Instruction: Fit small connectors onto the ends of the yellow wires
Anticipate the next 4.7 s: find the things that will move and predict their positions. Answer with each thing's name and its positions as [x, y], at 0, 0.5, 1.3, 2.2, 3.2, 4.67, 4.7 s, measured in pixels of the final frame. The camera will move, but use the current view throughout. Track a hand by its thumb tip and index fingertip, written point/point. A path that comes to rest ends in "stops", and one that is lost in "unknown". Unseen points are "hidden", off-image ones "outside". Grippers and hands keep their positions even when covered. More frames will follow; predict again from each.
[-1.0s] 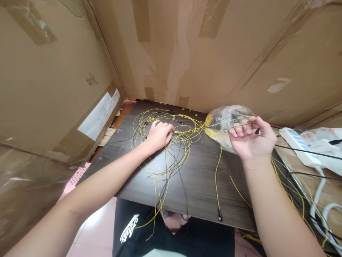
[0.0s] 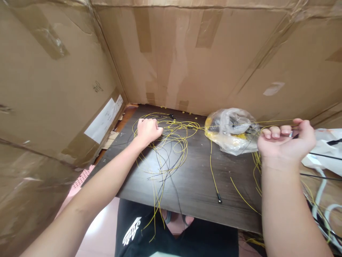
yellow wire with black plug: [211, 156] [214, 155] [213, 156] [210, 161] [187, 181] [175, 171] [175, 171]
left hand: [158, 128]/[156, 130] [166, 123]/[167, 118] [178, 136]/[181, 141] [180, 136]/[182, 139] [186, 138]/[185, 146] [190, 148]/[188, 150] [188, 146]/[187, 148]
right hand: [296, 124]/[297, 124] [230, 125]/[226, 128] [211, 156]/[220, 163] [212, 142]/[210, 141] [180, 153]/[181, 154] [191, 140]/[187, 142] [192, 139]/[189, 141]

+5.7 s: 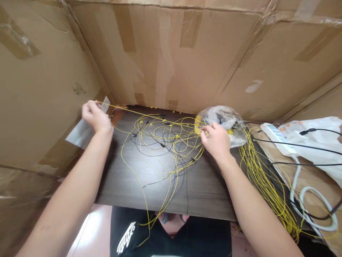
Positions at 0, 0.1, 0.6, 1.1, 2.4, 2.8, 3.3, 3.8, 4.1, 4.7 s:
tangled bunch of yellow and black wires: [167, 141] [167, 141] [162, 146] [157, 145] [156, 146] [155, 146] [160, 147] [157, 148] stops
right hand: [203, 131]/[201, 132] [206, 131]/[204, 131] [183, 139]/[181, 138] [185, 138]/[184, 138] [164, 159]/[175, 159] [160, 166]/[160, 164] [187, 138]/[196, 147] [175, 149]/[182, 157] [175, 148]/[178, 156] [178, 140]/[180, 148]

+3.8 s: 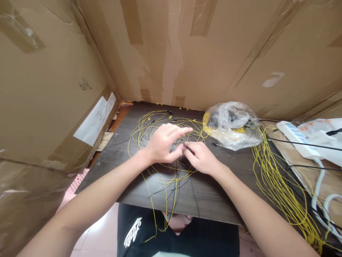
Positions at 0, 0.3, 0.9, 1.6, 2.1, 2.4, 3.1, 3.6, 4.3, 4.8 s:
small yellow connector: hidden hidden hidden hidden [178, 138] [180, 134] [185, 137] [185, 140] stops
left hand: [179, 143]/[190, 132] [182, 148]/[193, 143] [181, 143]/[187, 139] [173, 130]/[176, 127] [175, 134]/[179, 132] [177, 135]/[181, 133] [179, 138]/[183, 135] [180, 139]/[183, 137] [181, 141]/[185, 139] [181, 142]/[185, 140]
right hand: [183, 148]/[190, 156] [183, 146]/[186, 155] [186, 138]/[188, 147] [182, 141]/[175, 137] [181, 142]/[177, 142] [185, 138]/[179, 136] [185, 139]/[186, 137] [185, 142]/[186, 140] [184, 141]/[190, 131] [185, 141]/[191, 130]

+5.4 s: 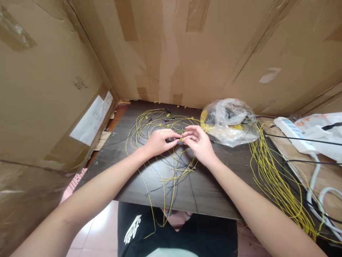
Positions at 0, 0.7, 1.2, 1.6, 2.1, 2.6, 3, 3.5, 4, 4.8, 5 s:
right hand: [182, 140]/[186, 130] [183, 139]/[185, 131] [184, 137]/[186, 130] [182, 141]/[185, 132] [182, 141]/[185, 131] [183, 141]/[185, 130] [182, 142]/[185, 130] [183, 142]/[185, 131] [183, 142]/[184, 131] [180, 138]/[182, 137] [180, 139]/[182, 137]

